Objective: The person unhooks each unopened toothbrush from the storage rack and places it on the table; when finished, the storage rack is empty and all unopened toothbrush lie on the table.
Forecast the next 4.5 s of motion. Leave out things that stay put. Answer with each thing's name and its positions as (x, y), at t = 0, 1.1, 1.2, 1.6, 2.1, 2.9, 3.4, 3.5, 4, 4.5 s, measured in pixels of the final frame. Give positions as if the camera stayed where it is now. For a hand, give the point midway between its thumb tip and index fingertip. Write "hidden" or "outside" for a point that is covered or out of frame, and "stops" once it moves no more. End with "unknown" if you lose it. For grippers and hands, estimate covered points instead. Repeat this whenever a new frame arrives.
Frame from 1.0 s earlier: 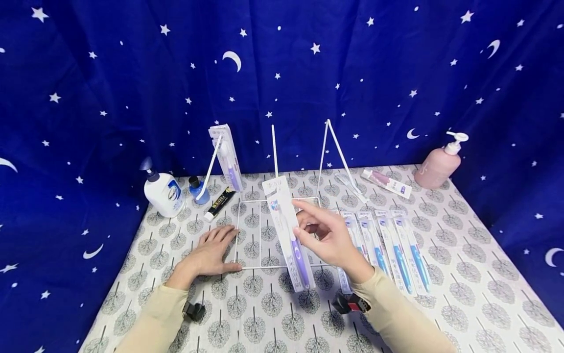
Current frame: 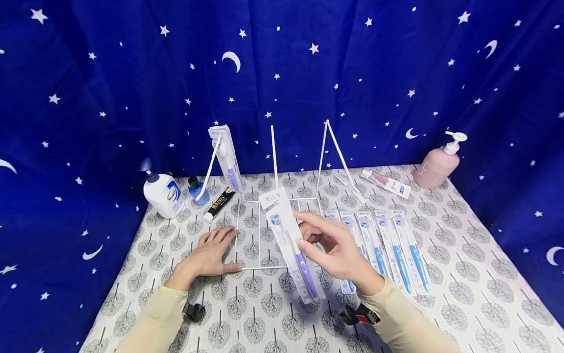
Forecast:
packaged purple toothbrush: (292, 245) (363, 232) (374, 226) (406, 216) (421, 222) (430, 237) (435, 247) (434, 249) stops
right hand: (307, 230) (383, 214) (395, 209) (428, 203) (440, 205) (444, 218) (445, 226) (444, 228) (439, 231) (440, 231)

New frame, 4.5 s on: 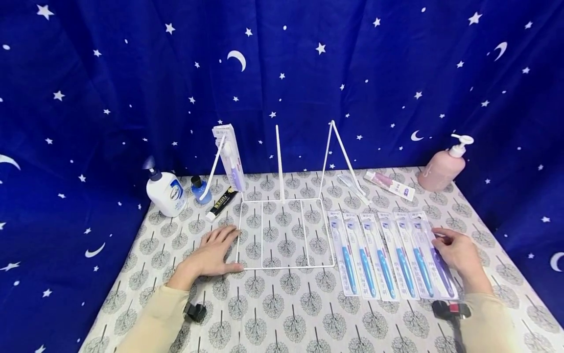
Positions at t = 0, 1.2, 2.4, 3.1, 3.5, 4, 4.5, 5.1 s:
right hand: (444, 235) (443, 237) (363, 217) (306, 203) (277, 187) (258, 172) (250, 162) (244, 162)

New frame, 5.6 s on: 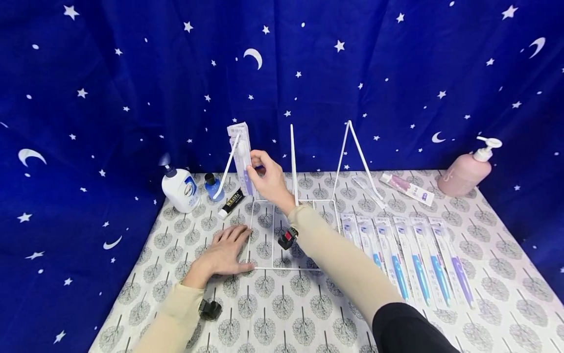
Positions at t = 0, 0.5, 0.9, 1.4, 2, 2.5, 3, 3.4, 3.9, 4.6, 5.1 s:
packaged purple toothbrush: (242, 160) (243, 169) (242, 177) (241, 187) (241, 199) (239, 209) (235, 220) (234, 229) (233, 237) (233, 246) (255, 239)
right hand: (257, 162) (260, 163) (260, 169) (257, 178) (256, 189) (254, 200) (251, 210) (250, 219) (250, 227) (248, 237) (276, 231)

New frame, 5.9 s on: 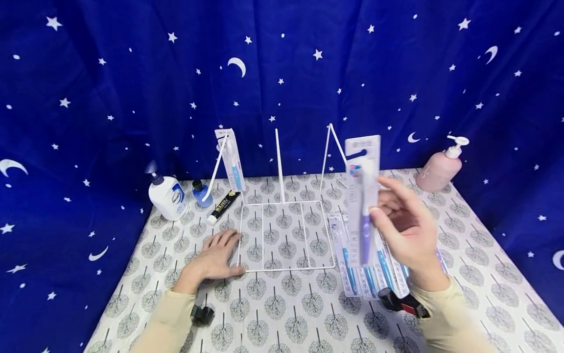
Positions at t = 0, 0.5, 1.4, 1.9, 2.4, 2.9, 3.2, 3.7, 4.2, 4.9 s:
packaged purple toothbrush: (363, 203) (417, 200) (439, 220) (445, 238) (454, 253) stops
right hand: (385, 198) (440, 192) (457, 204) (462, 220) (468, 234) (470, 242) (470, 244) (433, 219) (373, 208) (298, 189)

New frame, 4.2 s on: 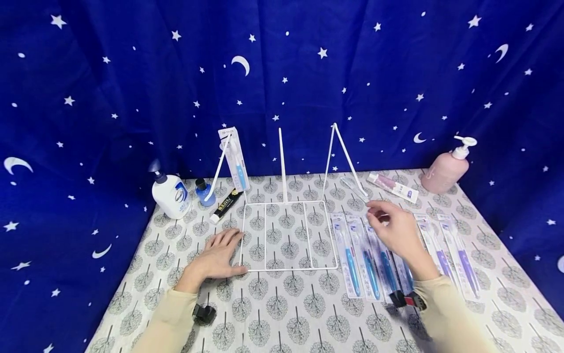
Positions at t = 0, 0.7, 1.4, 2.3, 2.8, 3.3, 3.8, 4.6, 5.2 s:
packaged blue toothbrush: (234, 160) (234, 160) (234, 160) (235, 160) (234, 161) (236, 167) (236, 178) (236, 199) (235, 215)
right hand: (377, 209) (301, 189) (264, 166) (251, 162) (251, 166) (253, 167) (254, 176) (255, 196) (253, 211)

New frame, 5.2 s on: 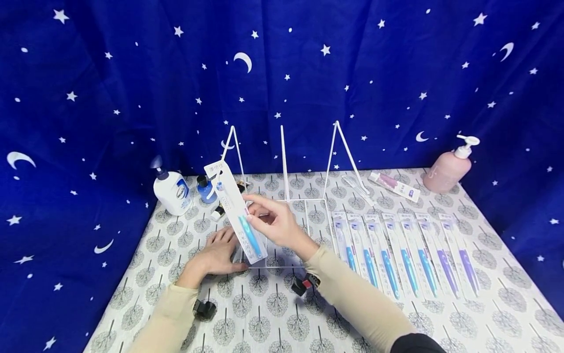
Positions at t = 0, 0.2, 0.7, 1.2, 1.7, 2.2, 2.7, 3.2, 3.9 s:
packaged blue toothbrush: (236, 212) (235, 218) (230, 237) (232, 243) (306, 198) (394, 166) (463, 166) (494, 187) (497, 236)
left hand: (255, 247) (254, 247) (257, 255) (259, 258) unknown
right hand: (255, 209) (254, 215) (251, 233) (257, 239) (334, 204) (416, 174) (486, 172) (517, 187) (519, 225)

